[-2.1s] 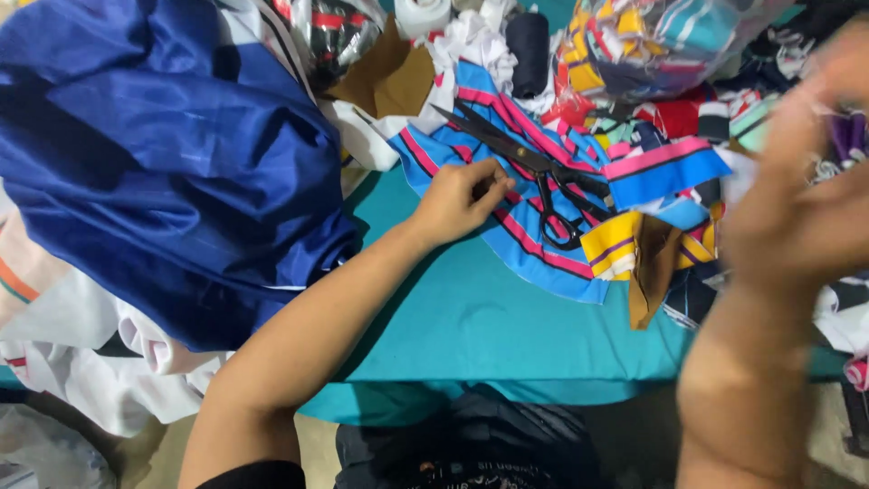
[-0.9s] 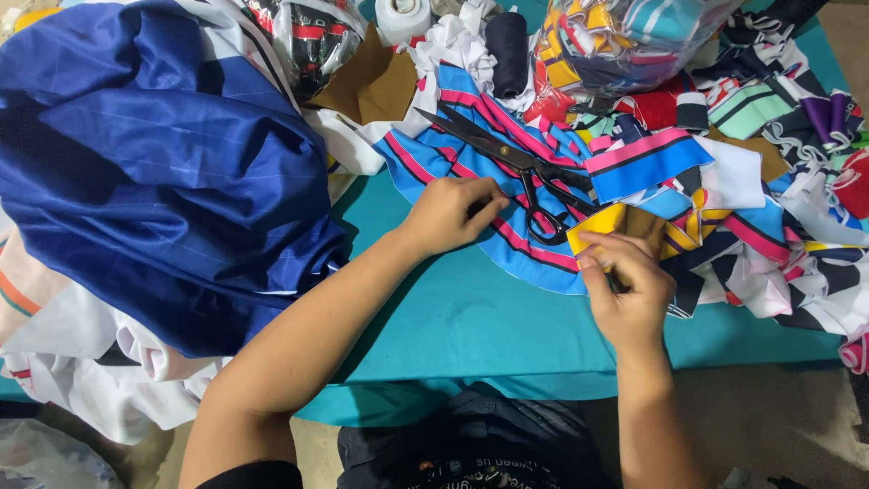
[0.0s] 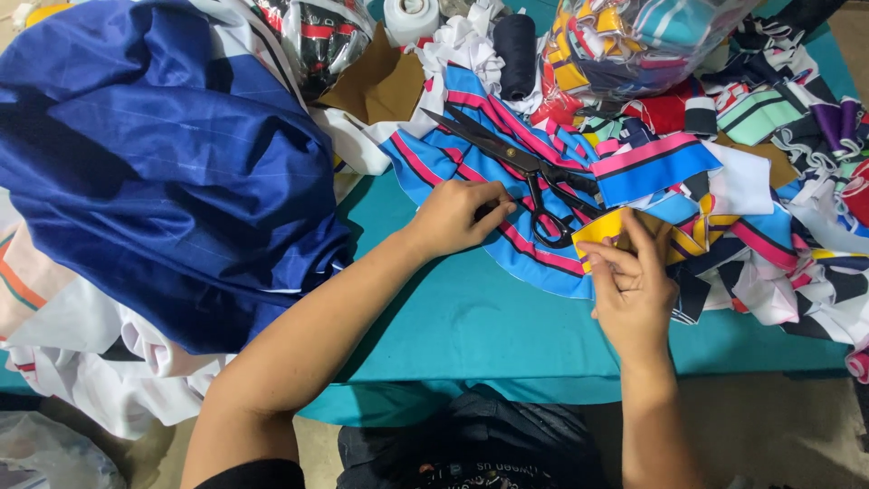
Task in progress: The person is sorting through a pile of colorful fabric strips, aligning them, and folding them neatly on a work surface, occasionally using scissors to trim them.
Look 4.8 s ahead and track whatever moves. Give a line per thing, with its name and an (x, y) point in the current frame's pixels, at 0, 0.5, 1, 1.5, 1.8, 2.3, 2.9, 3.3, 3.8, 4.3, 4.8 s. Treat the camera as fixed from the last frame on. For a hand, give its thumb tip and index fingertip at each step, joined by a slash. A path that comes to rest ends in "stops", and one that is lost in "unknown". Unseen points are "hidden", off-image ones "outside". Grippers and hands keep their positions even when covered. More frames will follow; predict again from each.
blue, pink and white fabric strip: (660, 167) (660, 167) (660, 167) (686, 166) (672, 173) (498, 196) (452, 191) (443, 184) (434, 202) (483, 177) (451, 146)
left hand: (512, 204)/(506, 211) (541, 249)/(553, 241) (543, 251)/(551, 238) (629, 200)/(659, 173) (613, 214)/(608, 209) (379, 143)/(382, 186) (432, 160)/(435, 191) (393, 144)/(414, 172) (379, 132)/(400, 150) (466, 185)/(447, 181) (414, 152)/(401, 137)
right hand: (603, 259)/(631, 212) (634, 260)/(639, 230) (616, 270)/(628, 262) (617, 269)/(684, 222) (603, 276)/(664, 221) (602, 271)/(643, 227) (459, 213)/(465, 202) (472, 217)/(479, 216) (454, 244)/(447, 223) (534, 160)/(513, 153) (537, 154)/(519, 152)

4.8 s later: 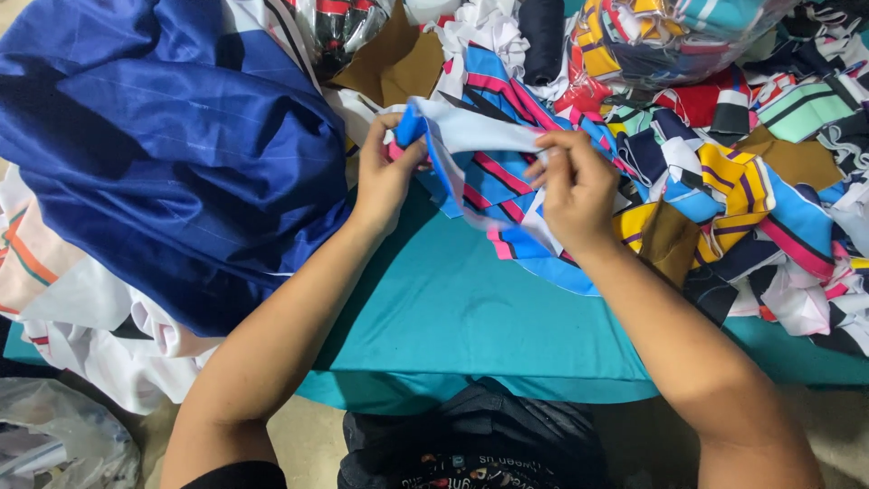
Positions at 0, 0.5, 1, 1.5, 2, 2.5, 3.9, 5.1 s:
blue, pink and white fabric strip: (468, 136) (468, 169) (468, 210) (471, 221) (474, 206) (480, 214) (509, 213) (499, 173)
left hand: (429, 141)/(416, 125) (440, 155)/(436, 115) (470, 182)/(483, 153) (475, 185)/(490, 169) (459, 174)/(474, 147) (456, 178)/(470, 141) (484, 194)/(492, 177) (462, 183)/(466, 146)
right hand: (558, 148)/(539, 145) (557, 140)/(534, 126) (464, 235)/(481, 211) (475, 201)/(483, 213) (497, 205)/(497, 193) (474, 221)/(466, 213) (512, 206)/(486, 228) (513, 186)/(500, 132)

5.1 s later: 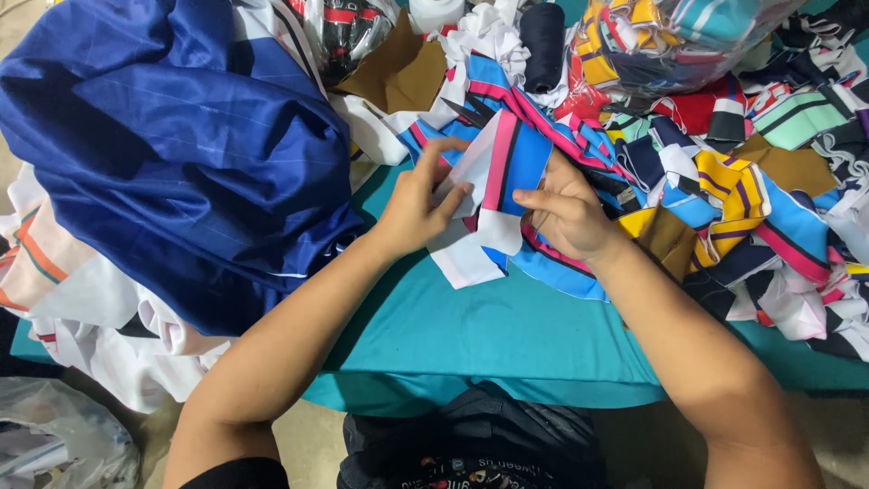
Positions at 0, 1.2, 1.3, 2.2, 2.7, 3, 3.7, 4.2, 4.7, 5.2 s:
blue, pink and white fabric strip: (500, 177) (457, 177) (445, 169) (514, 190) (481, 195) (493, 215) (500, 224) (472, 206) (493, 214) (498, 227)
left hand: (463, 186)/(467, 150) (452, 178)/(450, 191) (431, 160)/(434, 153) (466, 179)/(454, 175) (446, 166)/(461, 157) (427, 193)/(469, 170) (472, 205)/(492, 196) (423, 167)/(439, 155) (450, 180)/(456, 172) (463, 195)/(466, 186)
right hand: (512, 188)/(501, 137) (474, 217)/(504, 237) (468, 220)/(497, 239) (527, 160)/(540, 183) (490, 201)/(483, 206) (506, 199)/(497, 206) (488, 194)/(487, 202) (508, 225)/(493, 216) (537, 188)/(524, 148) (575, 174)/(528, 152)

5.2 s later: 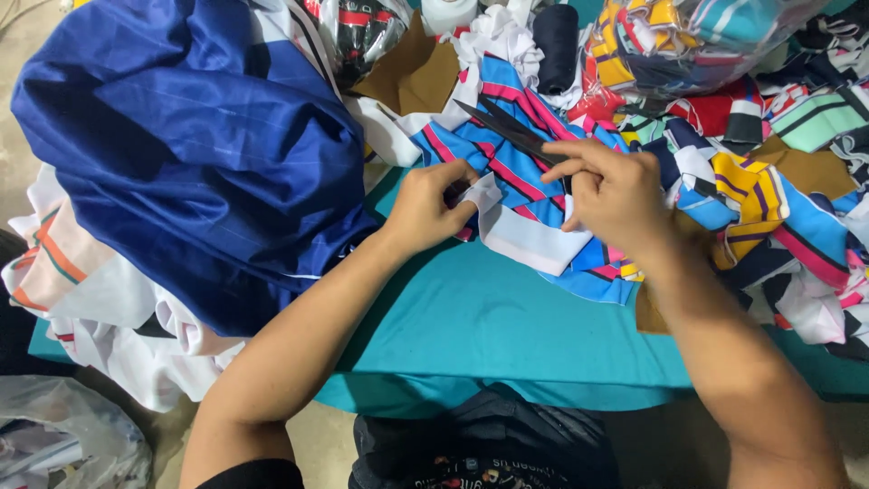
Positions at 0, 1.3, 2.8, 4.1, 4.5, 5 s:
blue, pink and white fabric strip: (509, 228) (511, 229) (486, 167) (514, 213) (510, 213) (505, 212)
left hand: (474, 196)/(477, 187) (471, 191)/(481, 181) (411, 145)/(423, 127) (483, 220)/(505, 176) (478, 194)/(489, 183) (451, 166)/(465, 154)
right hand: (589, 175)/(542, 153) (608, 203)/(560, 162) (546, 205)/(532, 203) (526, 219)/(515, 218) (511, 225)/(505, 229) (527, 194)/(515, 198)

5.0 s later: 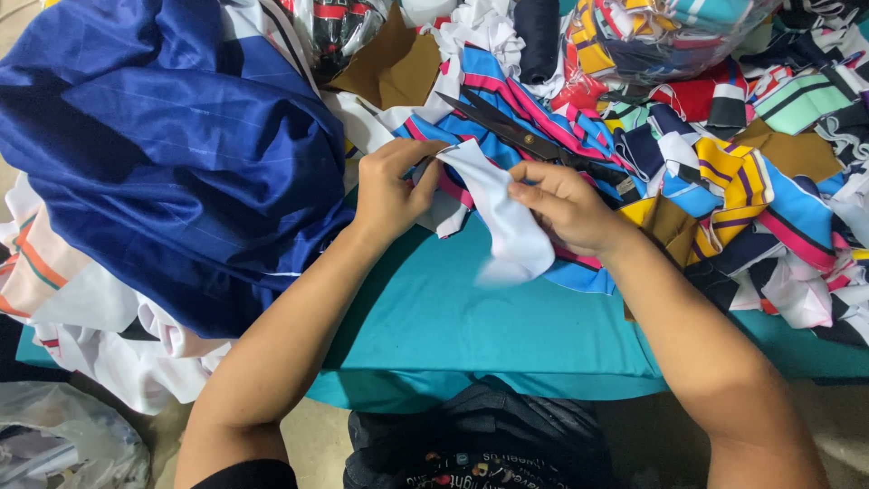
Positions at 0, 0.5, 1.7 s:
left hand: (435, 159)/(449, 146) (448, 165)/(460, 155) (410, 144)/(423, 132)
right hand: (513, 185)/(501, 189) (497, 205)/(480, 186) (507, 205)/(491, 198)

